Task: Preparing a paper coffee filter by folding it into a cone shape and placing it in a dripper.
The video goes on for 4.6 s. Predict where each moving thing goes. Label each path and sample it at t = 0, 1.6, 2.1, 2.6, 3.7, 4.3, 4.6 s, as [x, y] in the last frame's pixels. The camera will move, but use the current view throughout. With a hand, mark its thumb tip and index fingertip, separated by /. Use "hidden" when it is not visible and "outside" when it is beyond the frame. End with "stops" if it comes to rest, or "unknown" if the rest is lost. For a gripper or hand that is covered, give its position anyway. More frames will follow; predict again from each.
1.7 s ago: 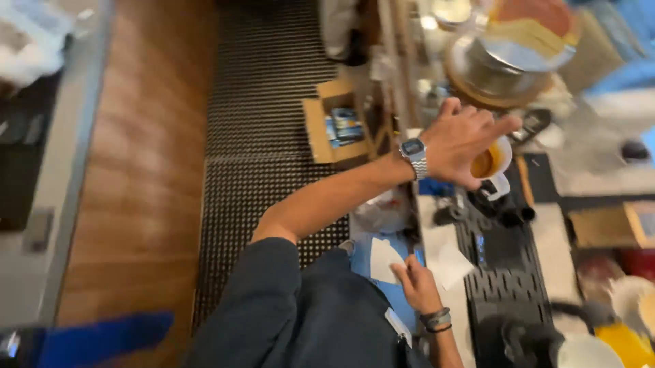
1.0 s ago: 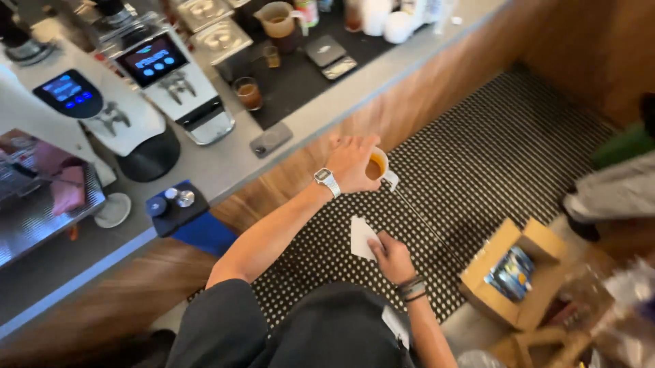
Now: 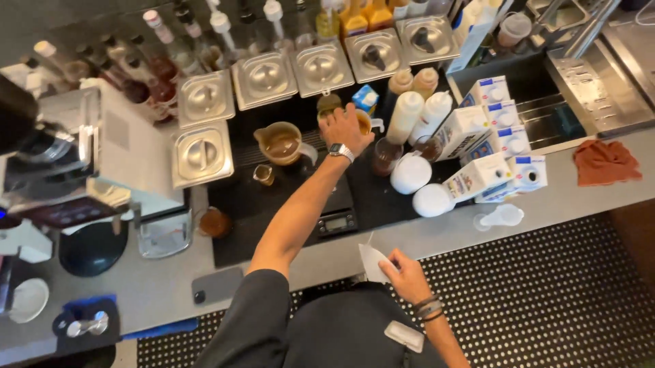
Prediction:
white handled cup with coffee: [363, 124] [487, 61] [472, 77] [457, 92] hidden hidden hidden
white paper coffee filter: [374, 263] [418, 255] [426, 270] [430, 292] outside outside outside
left hand: [373, 135]/[351, 109] [488, 60]/[479, 50] [423, 101]/[434, 89] [509, 50]/[505, 39] outside outside outside
right hand: [382, 262]/[391, 270] [426, 256]/[434, 268] [434, 268]/[437, 281] [439, 300]/[439, 310] outside outside outside

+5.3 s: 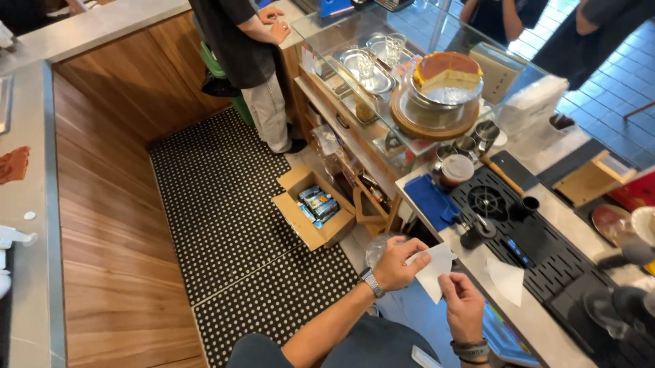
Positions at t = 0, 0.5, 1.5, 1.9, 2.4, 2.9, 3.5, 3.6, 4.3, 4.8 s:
white paper coffee filter: [434, 269] [450, 247] [527, 272] [540, 257] [547, 241] [565, 235] [567, 234] [564, 235] [547, 243] [552, 246]
left hand: [429, 255]/[427, 257] [437, 240]/[431, 244] [516, 250]/[511, 251] [530, 240]/[523, 240] [521, 248]/[537, 247] [558, 245]/[563, 244] [557, 248]/[547, 243] [554, 248]/[543, 244] [537, 250]/[522, 246] [537, 251]/[520, 217]
right hand: [443, 277]/[441, 282] [464, 250]/[462, 248] [560, 261]/[555, 268] [560, 258]/[570, 256] [557, 270]/[586, 258] [552, 272]/[562, 266] [572, 257]/[575, 259] [570, 257]/[573, 261] [553, 261]/[557, 266] [555, 268]/[574, 268]

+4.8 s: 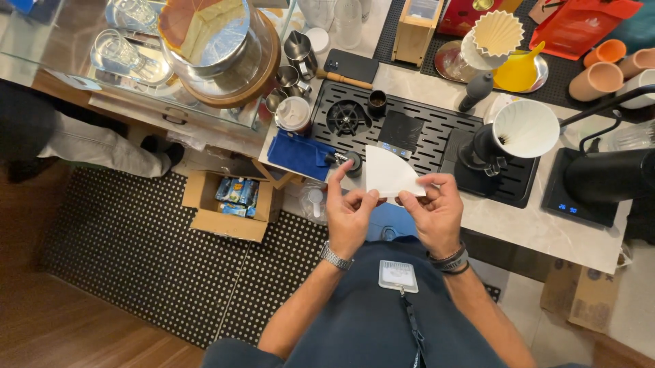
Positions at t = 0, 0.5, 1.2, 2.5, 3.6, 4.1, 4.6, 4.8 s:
white paper coffee filter: [389, 174] [383, 182] [373, 192] [442, 141] [457, 99] [460, 96] [469, 106] [481, 112]
left hand: [377, 193]/[350, 163] [374, 201]/[349, 168] [352, 197]/[345, 173] [440, 118]/[437, 122] [450, 76]/[441, 56] [452, 77]/[439, 61] [450, 92]/[442, 70] [446, 95]/[442, 67]
right hand: [402, 193]/[417, 180] [409, 200]/[416, 172] [394, 216]/[402, 197] [441, 142]/[444, 134] [457, 127]/[463, 110] [463, 110]/[462, 112] [477, 111]/[475, 112] [496, 116]/[492, 119]

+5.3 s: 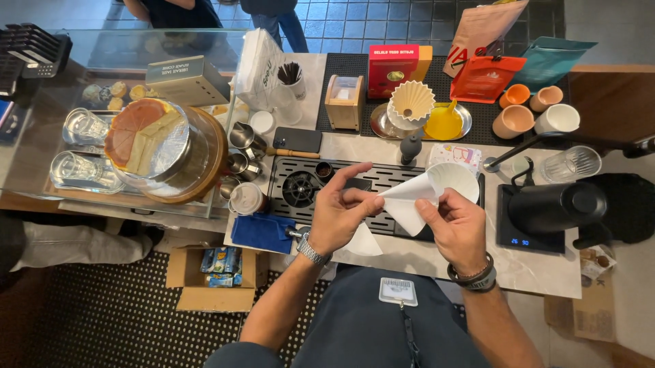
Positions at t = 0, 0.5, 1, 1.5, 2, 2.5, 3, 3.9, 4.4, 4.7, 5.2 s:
white paper coffee filter: [409, 200] [416, 197] [416, 196] [417, 195] [430, 112] [412, 98] stops
white paper coffee filter: [364, 242] [364, 242] [364, 242] [364, 242] [364, 242] [364, 242] [364, 242] [364, 244] [369, 233] [378, 225] [365, 218]
left hand: [382, 201]/[368, 164] [391, 196]/[375, 168] [392, 199]/[380, 170] [410, 199]/[398, 165] [400, 123]/[386, 106] [387, 159]/[376, 152] [346, 167]/[346, 147] [352, 249]/[348, 237] [355, 221]/[351, 207] [357, 215]/[355, 203] [347, 206]/[346, 203]
right hand: [423, 203]/[425, 207] [424, 197]/[430, 205] [425, 188]/[433, 202] [418, 192]/[440, 203] [433, 108]/[456, 113] [414, 61]/[448, 53] [441, 190]/[431, 180] [368, 254]/[374, 241] [377, 220]/[376, 217] [388, 212]/[385, 213] [381, 213]/[384, 211]

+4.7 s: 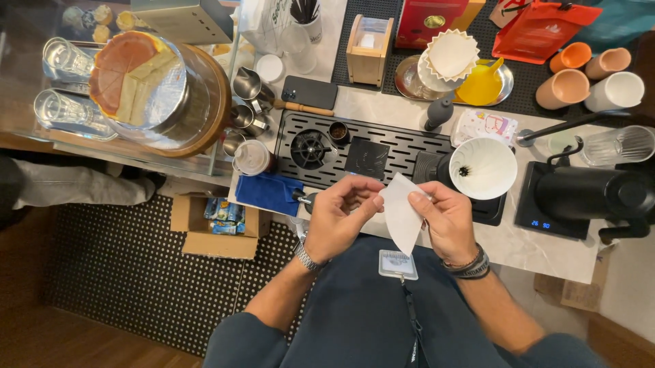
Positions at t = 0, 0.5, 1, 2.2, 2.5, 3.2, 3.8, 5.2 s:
white paper coffee filter: [402, 211] [389, 203] [362, 198] [343, 183] [334, 182] [356, 167] [375, 163] [347, 201]
left hand: [381, 199]/[379, 185] [370, 188]/[369, 184] [345, 195]/[346, 189] [343, 218]/[338, 212] [331, 210]/[327, 207] [351, 194]/[340, 193] [370, 182]/[357, 181] [347, 189]/[343, 176]
right hand: [413, 193]/[409, 194] [406, 196]/[409, 194] [376, 212]/[378, 208] [363, 210]/[368, 202] [354, 204]/[358, 198] [368, 192]/[376, 187] [385, 183]/[391, 180] [357, 182]/[360, 173]

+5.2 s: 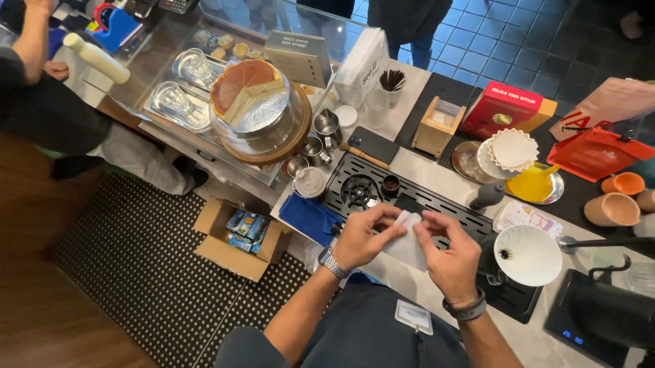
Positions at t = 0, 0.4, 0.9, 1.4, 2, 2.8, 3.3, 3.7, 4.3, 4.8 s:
white paper coffee filter: [406, 237] [396, 236] [406, 234] [412, 230] [415, 230] [426, 238] [423, 232] [428, 236] [426, 229] [449, 255]
left hand: [405, 228]/[403, 216] [405, 221]/[400, 215] [412, 220]/[407, 214] [419, 222]/[415, 215] [415, 221]/[412, 218] [413, 221]/[416, 207] [409, 219]/[405, 191] [414, 228]/[397, 191] [405, 224]/[394, 198] [424, 248]/[422, 217]
right hand: [418, 225]/[422, 218] [415, 222]/[418, 222] [423, 231]/[428, 231] [429, 231]/[431, 230] [415, 235]/[419, 237] [403, 255]/[421, 236] [404, 257]/[434, 224] [424, 240]/[434, 235] [433, 249]/[468, 231] [461, 255]/[464, 262]

